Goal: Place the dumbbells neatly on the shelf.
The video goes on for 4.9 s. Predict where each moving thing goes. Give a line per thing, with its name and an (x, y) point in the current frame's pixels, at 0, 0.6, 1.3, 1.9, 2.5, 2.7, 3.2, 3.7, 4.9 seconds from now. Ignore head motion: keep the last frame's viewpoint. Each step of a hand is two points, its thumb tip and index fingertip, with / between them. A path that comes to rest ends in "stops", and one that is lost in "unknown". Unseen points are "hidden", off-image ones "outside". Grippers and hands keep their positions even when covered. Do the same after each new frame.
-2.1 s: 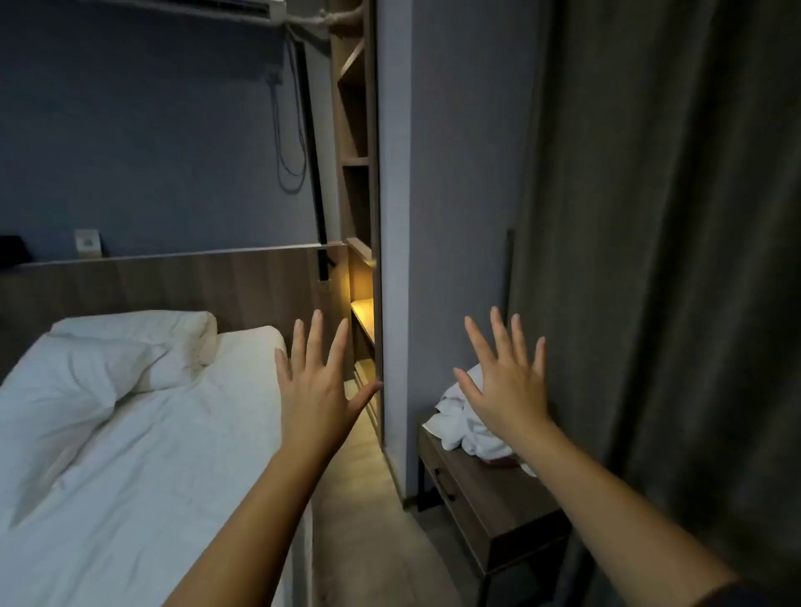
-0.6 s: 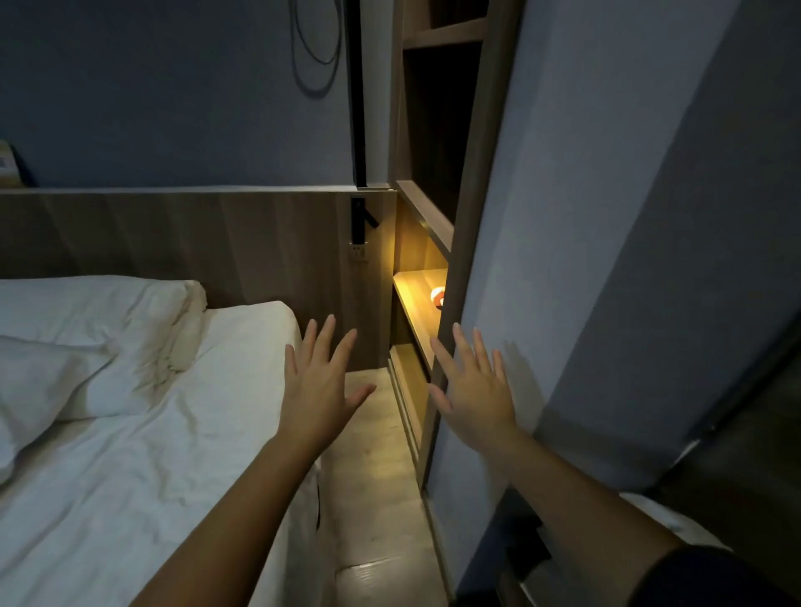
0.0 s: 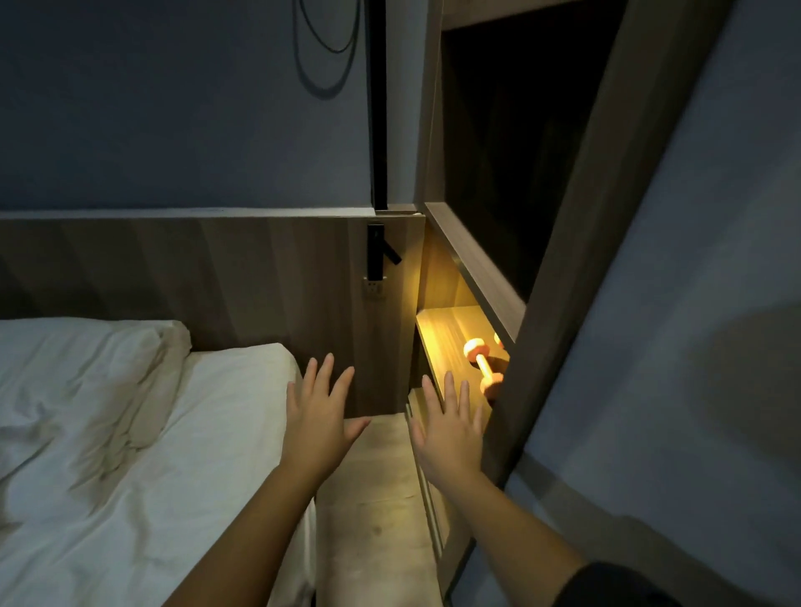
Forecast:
pink dumbbell: (484, 367) (484, 367) (484, 367) (484, 367) (484, 367) (484, 367) (468, 362) (467, 346) (466, 344)
pink dumbbell: (498, 339) (498, 339) (498, 339) (498, 339) (498, 339) (498, 339) (498, 339) (498, 339) (478, 356)
left hand: (371, 409)/(348, 362) (404, 309)/(408, 283) (445, 346)/(461, 330) (413, 387)/(432, 372) (475, 386)/(492, 366) (474, 392)/(493, 371) (453, 386)/(475, 371) (449, 363)/(468, 352) (451, 366)/(468, 352)
right hand: (412, 415)/(429, 373) (441, 339)/(462, 316) (475, 372)/(500, 362) (422, 402)/(443, 392) (483, 410)/(503, 389) (490, 404)/(514, 383) (465, 397)/(485, 386) (471, 391)/(479, 380) (473, 390)/(488, 373)

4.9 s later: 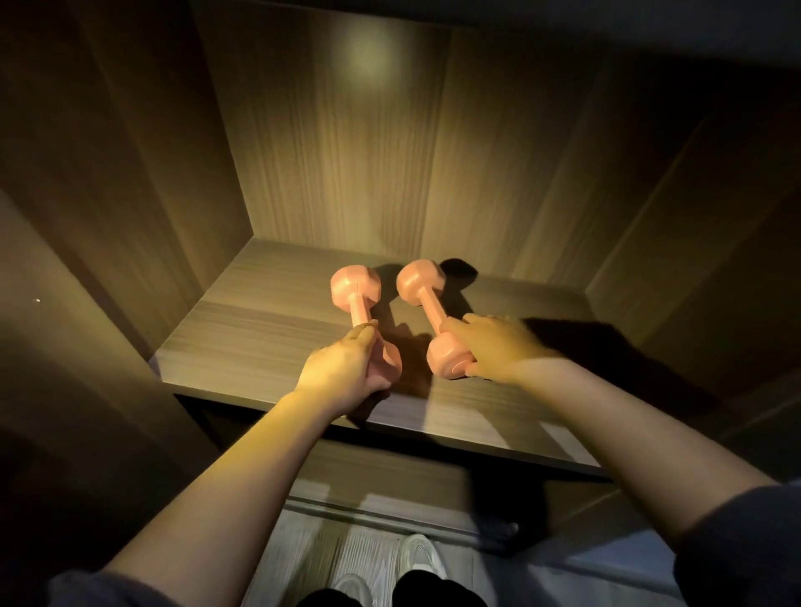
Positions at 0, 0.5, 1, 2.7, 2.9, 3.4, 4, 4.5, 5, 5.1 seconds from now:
pink dumbbell: (364, 320) (332, 302) (272, 276) (237, 243) stops
pink dumbbell: (434, 314) (389, 304) (320, 281) (281, 251) (281, 250) (278, 249) (278, 251) (284, 257) stops
left hand: (388, 379)/(378, 330) (332, 355)/(329, 313) (275, 326)/(259, 285) (232, 289)/(209, 257) (239, 298)/(206, 258) (247, 302)/(209, 260) (268, 292)/(222, 281) (274, 293)/(222, 278) (274, 298)/(221, 282) (277, 303)/(228, 280)
right hand: (460, 369)/(443, 325) (398, 365)/(381, 318) (321, 332)/(300, 286) (278, 303)/(265, 256) (276, 304)/(263, 257) (274, 303)/(262, 254) (295, 258)/(291, 262) (282, 255)/(286, 263) (275, 256)/(293, 262) (276, 254)/(295, 256)

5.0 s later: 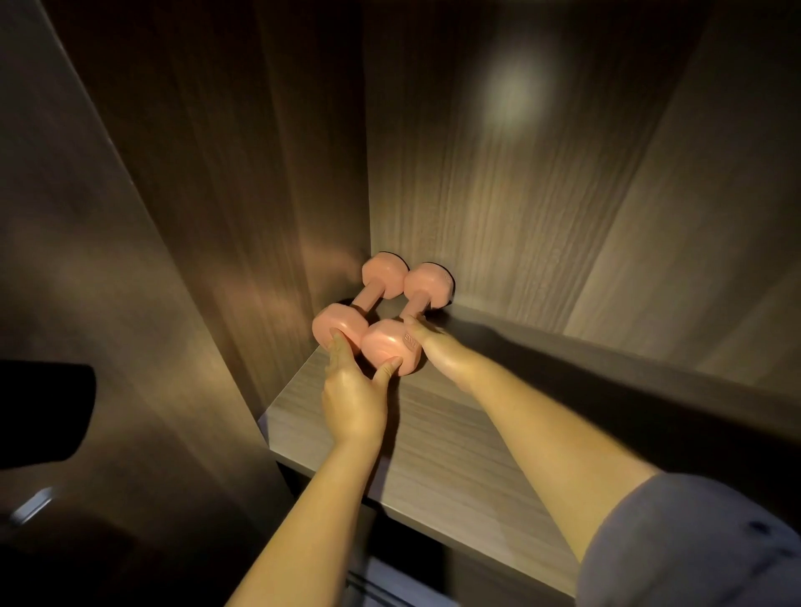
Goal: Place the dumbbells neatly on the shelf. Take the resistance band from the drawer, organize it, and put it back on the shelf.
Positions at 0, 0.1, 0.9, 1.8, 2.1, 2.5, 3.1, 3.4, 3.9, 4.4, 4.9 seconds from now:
left hand: (394, 362)/(340, 336) (398, 370)/(348, 336) outside/(533, 575) unknown
right hand: (402, 314)/(415, 318) (405, 313)/(419, 312) outside/(692, 592) unknown

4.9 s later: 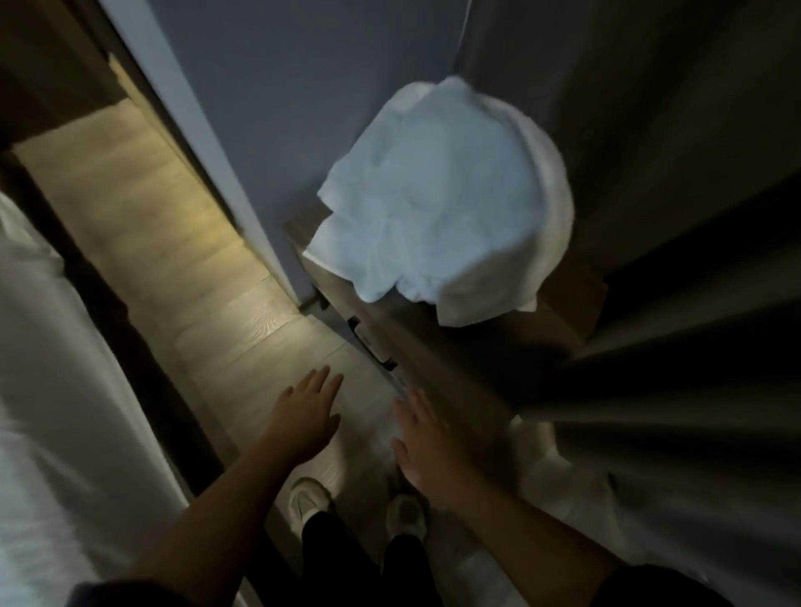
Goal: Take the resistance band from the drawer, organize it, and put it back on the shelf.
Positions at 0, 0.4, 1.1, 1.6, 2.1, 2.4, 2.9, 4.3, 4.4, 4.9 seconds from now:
wooden drawer with black handle: (377, 342) (377, 342) (376, 342) (344, 365) (344, 372) (334, 378) (323, 390) (336, 370) stops
pink heart-handled resistance band: hidden hidden hidden (375, 389) (375, 389) (375, 389) (375, 389) (330, 423) (328, 421) (261, 468)
pink heart-handled resistance band: hidden hidden hidden (391, 409) (391, 409) (391, 409) (391, 409) (348, 432) (350, 427) (365, 390)
left hand: (342, 413)/(340, 368) (339, 378)/(362, 338) (340, 363)/(364, 335) (286, 407)/(318, 376) (309, 407)/(326, 377) (288, 421)/(305, 398) (271, 438)/(286, 417) (308, 420)/(304, 414) (311, 413)/(310, 411) (241, 449)/(251, 448)
right hand: (391, 433)/(394, 392) (375, 410)/(377, 367) (367, 410)/(373, 384) (323, 465)/(327, 423) (344, 453)/(355, 417) (321, 472)/(324, 442) (299, 496)/(310, 470) (345, 407)/(343, 412) (352, 400)/(349, 409) (398, 386)/(391, 392)

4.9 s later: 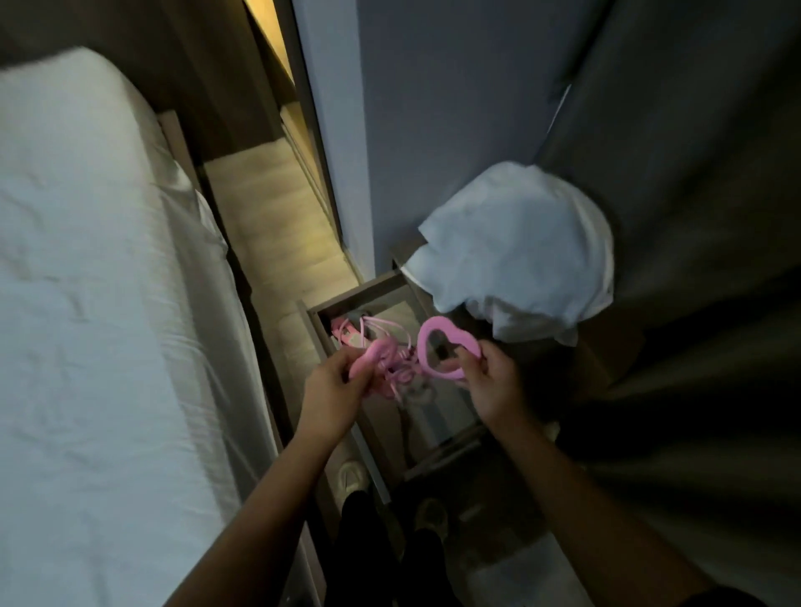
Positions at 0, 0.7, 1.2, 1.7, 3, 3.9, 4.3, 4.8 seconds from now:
pink heart-handled resistance band: (382, 369) (285, 209) (169, 61) (167, 63) outside (225, 14) (278, 8) (303, 58)
pink heart-handled resistance band: (437, 354) (358, 222) (258, 92) (213, 74) outside (218, 19) (290, 14) (330, 90)
left hand: (372, 359)/(377, 360) (265, 116)/(280, 123) (170, 13)/(178, 10) outside outside outside outside (316, 1)/outside
right hand: (459, 352)/(453, 356) (381, 147)/(374, 160) (277, 47)/(266, 49) outside/(215, 4) outside outside outside (356, 32)/(364, 38)

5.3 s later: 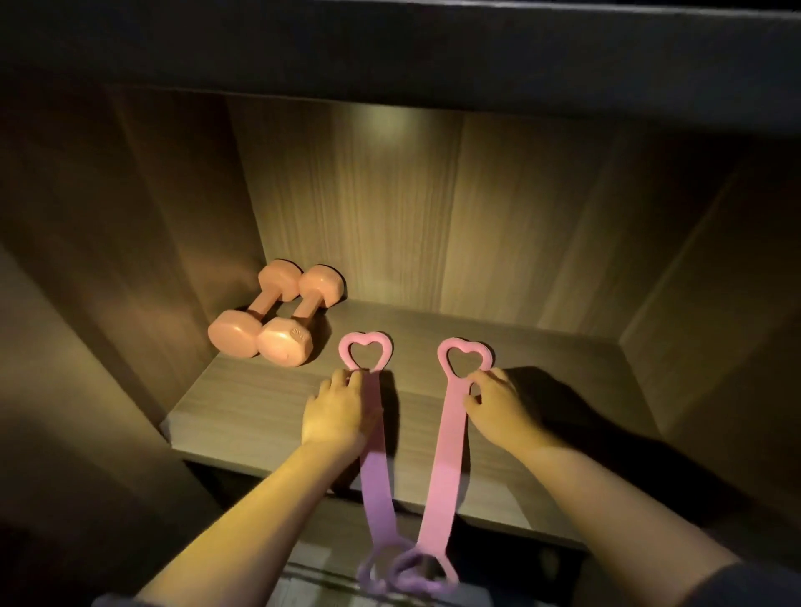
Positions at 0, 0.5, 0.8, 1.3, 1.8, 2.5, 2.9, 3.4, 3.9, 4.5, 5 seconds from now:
pink heart-handled resistance band: (374, 463) (372, 454) (377, 480) (370, 458) (364, 449) (297, 508) (276, 529) (266, 520) (272, 529) (273, 540) outside
pink heart-handled resistance band: (447, 466) (448, 450) (441, 481) (432, 461) (383, 434) (325, 475) (304, 505) (282, 490) (271, 514) (283, 522) outside
left hand: (376, 405)/(363, 376) (380, 511)/(357, 502) (382, 480)/(375, 502) (376, 465)/(385, 467) (370, 442)/(405, 457) (338, 527)/(345, 491) (288, 557)/(296, 544) (261, 551)/(264, 536) (227, 579)/(247, 556) (255, 600)/(262, 535) (365, 528)/(313, 424)
right hand: (466, 394)/(466, 378) (445, 453)/(448, 435) (437, 445)/(459, 435) (429, 439)/(423, 423) (379, 423)/(383, 382) (407, 439)/(394, 456) (409, 474)/(409, 444) (393, 397)/(400, 393) (380, 429)/(384, 413) (393, 409)/(389, 408) (243, 406)/(282, 403)

